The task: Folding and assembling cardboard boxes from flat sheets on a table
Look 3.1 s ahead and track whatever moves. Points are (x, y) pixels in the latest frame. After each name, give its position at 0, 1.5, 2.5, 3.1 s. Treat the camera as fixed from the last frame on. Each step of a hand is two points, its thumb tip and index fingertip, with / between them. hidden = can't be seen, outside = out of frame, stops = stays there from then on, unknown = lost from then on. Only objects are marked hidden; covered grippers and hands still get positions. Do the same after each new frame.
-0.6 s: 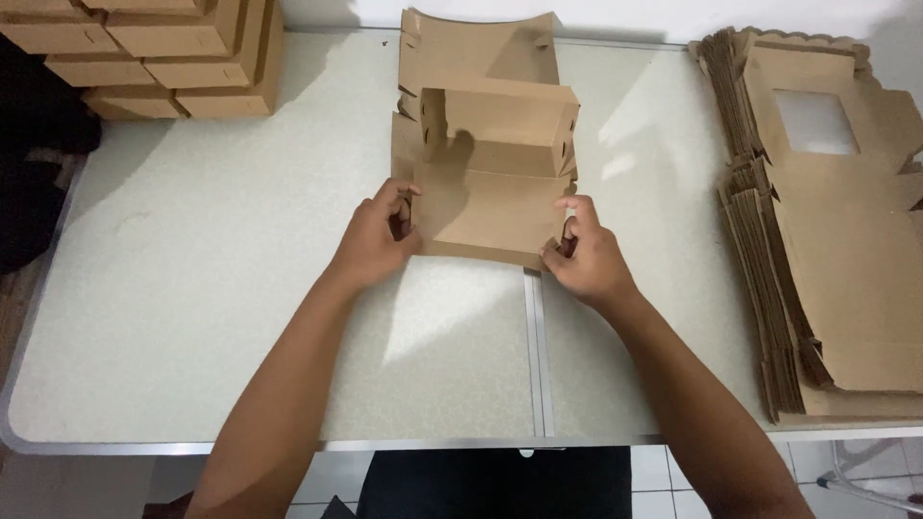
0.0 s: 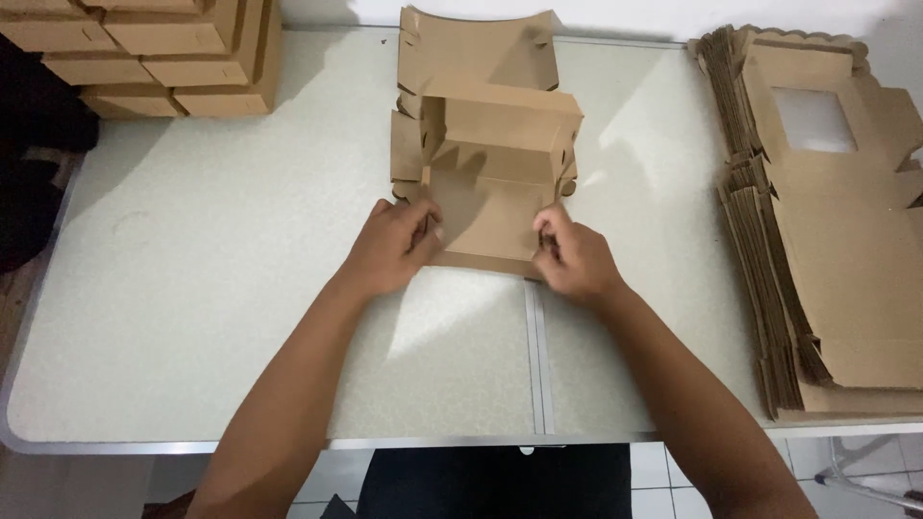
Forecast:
left hand: (433, 238)/(440, 225) (474, 243)/(444, 184) (449, 231)/(438, 197) (429, 224)/(428, 195)
right hand: (542, 254)/(539, 229) (487, 263)/(532, 192) (554, 213)/(546, 197) (547, 219)/(550, 189)

